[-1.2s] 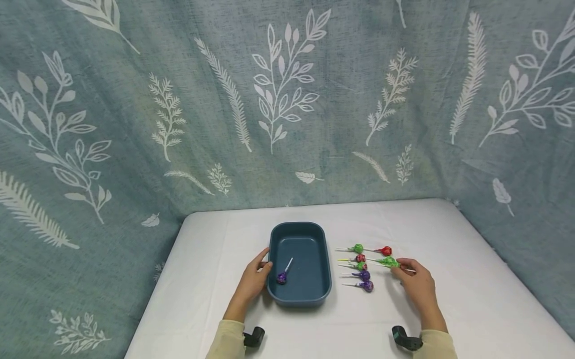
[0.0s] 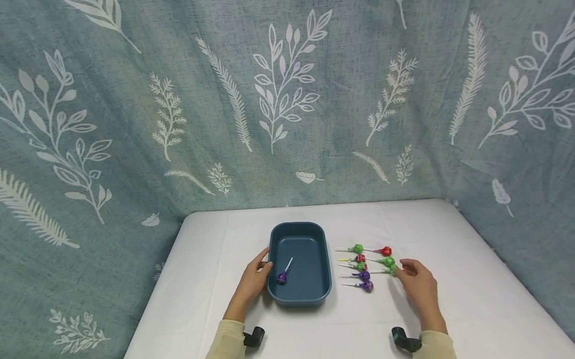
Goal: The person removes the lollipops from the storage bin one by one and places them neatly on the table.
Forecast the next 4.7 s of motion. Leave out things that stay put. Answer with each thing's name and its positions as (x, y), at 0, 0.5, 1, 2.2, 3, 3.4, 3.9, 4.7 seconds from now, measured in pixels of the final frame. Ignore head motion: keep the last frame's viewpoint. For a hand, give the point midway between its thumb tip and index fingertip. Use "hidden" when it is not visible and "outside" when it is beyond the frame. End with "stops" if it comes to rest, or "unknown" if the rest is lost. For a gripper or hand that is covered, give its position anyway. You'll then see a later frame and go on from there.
purple lollipop: (283, 276) (283, 276) (283, 276) (283, 277) (283, 280) (284, 281) (286, 280) (288, 262)
right hand: (400, 262) (369, 243) (328, 232) (292, 259) (288, 272) (290, 275) (292, 275) (295, 258)

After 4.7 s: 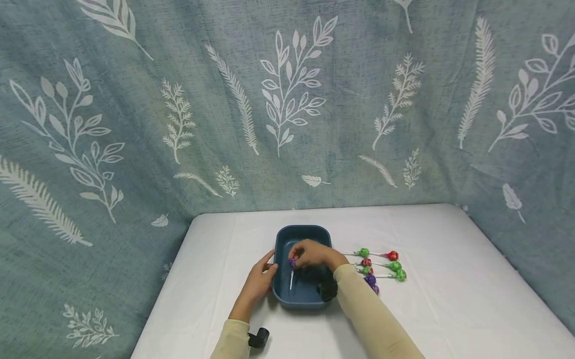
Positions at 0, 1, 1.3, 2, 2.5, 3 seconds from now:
purple lollipop: (293, 264) (325, 252) (343, 253) (388, 265) (404, 282) (402, 286)
right hand: (300, 261) (331, 249) (348, 250) (392, 261) (408, 277) (407, 282)

